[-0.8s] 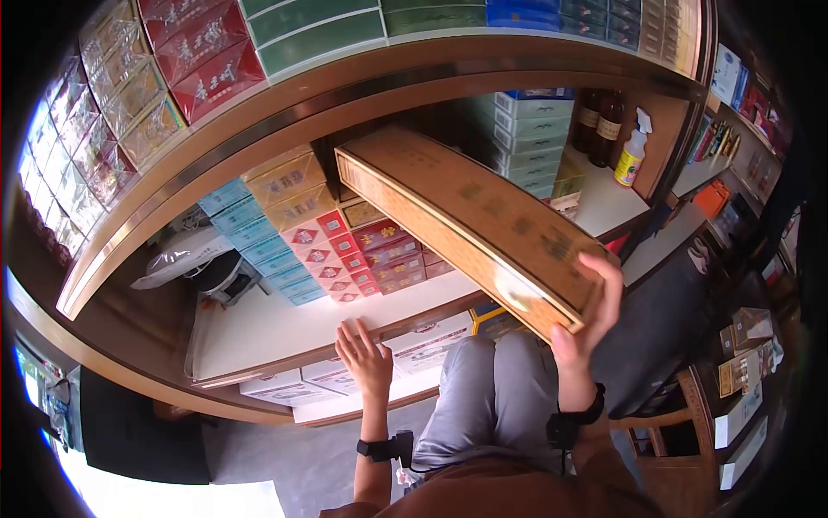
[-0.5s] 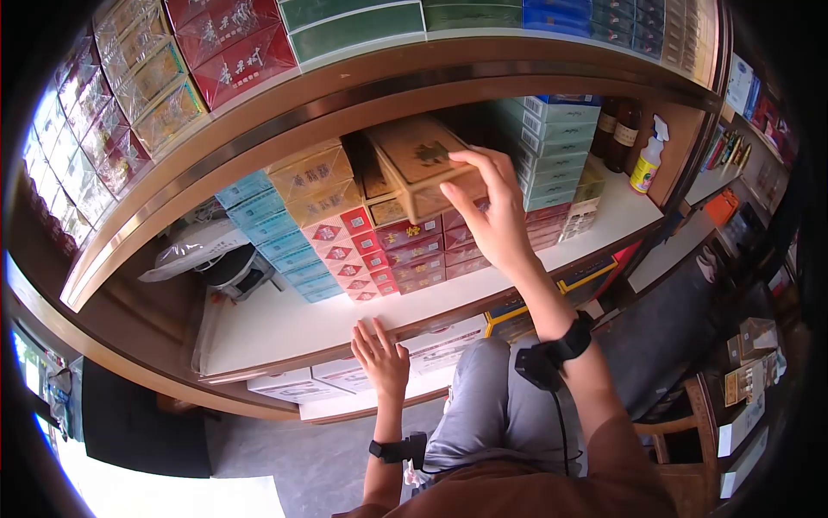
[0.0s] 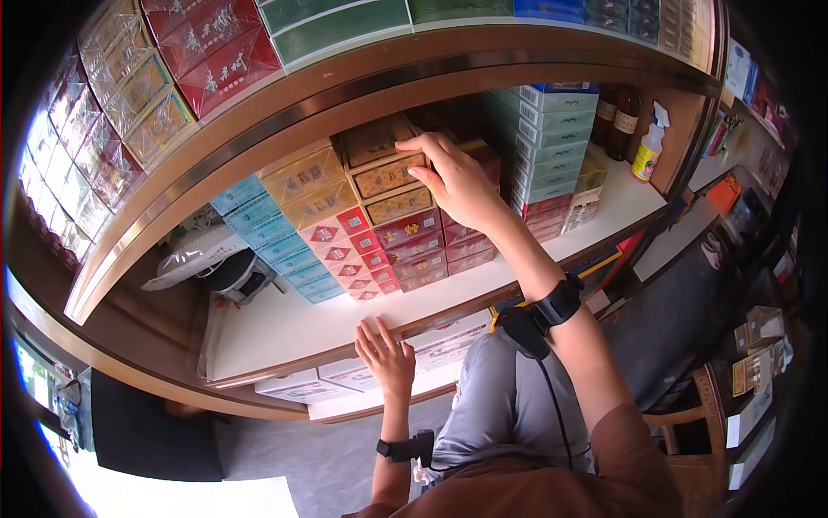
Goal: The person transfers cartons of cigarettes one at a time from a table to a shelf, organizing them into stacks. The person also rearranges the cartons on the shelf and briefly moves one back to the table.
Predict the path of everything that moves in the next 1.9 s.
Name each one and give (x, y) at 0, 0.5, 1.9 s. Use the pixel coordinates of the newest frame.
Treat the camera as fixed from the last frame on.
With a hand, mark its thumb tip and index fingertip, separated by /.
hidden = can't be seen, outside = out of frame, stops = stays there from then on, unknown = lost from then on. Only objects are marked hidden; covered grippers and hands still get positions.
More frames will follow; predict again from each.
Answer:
left hand: (402, 343)/(377, 319) (401, 347)/(378, 319) (432, 334)/(408, 329)
right hand: (415, 169)/(407, 145) (516, 249)/(534, 210) (755, 395)/(746, 402)

